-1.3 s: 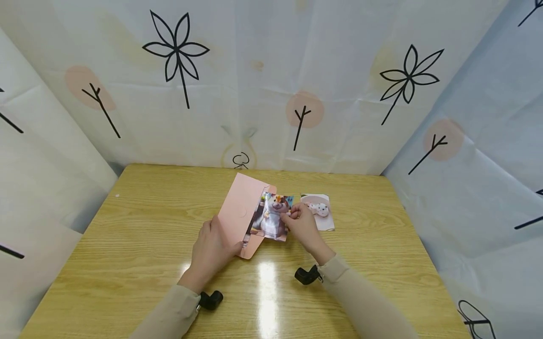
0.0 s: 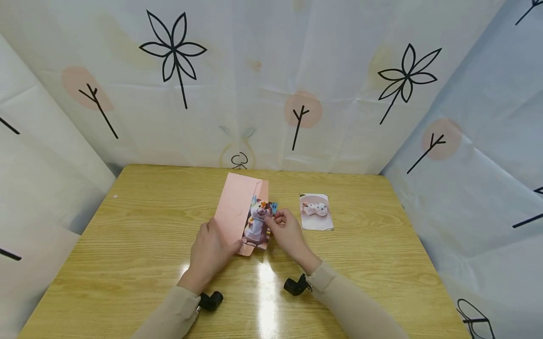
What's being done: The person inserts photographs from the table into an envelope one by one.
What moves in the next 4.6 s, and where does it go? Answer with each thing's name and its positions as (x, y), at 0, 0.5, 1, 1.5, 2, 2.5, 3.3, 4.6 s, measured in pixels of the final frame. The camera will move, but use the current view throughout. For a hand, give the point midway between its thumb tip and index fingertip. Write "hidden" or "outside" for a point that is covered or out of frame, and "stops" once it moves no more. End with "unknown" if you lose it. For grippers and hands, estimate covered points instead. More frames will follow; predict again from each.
right hand: (269, 220) (268, 213) (265, 216) (260, 217) (256, 218) (276, 207) (312, 207) (319, 214)

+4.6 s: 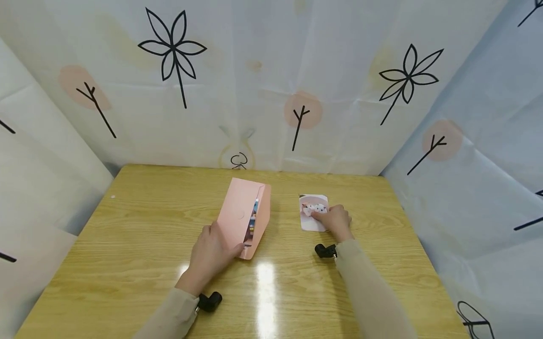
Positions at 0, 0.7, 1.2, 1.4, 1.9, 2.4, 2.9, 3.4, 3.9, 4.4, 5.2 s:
pale pink and white photo: (314, 212) (316, 214) (306, 219) (304, 220) (302, 205) (299, 191) (285, 196) (273, 206) (264, 217) (261, 219) (261, 222)
right hand: (319, 215) (321, 216) (318, 218) (315, 216) (315, 203) (311, 195) (297, 201) (285, 211) (275, 220) (269, 217) (263, 222)

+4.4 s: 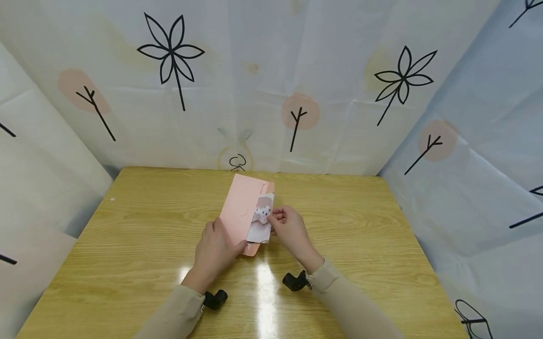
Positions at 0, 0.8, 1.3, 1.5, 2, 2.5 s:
right hand: (267, 217) (262, 223) (257, 228) stops

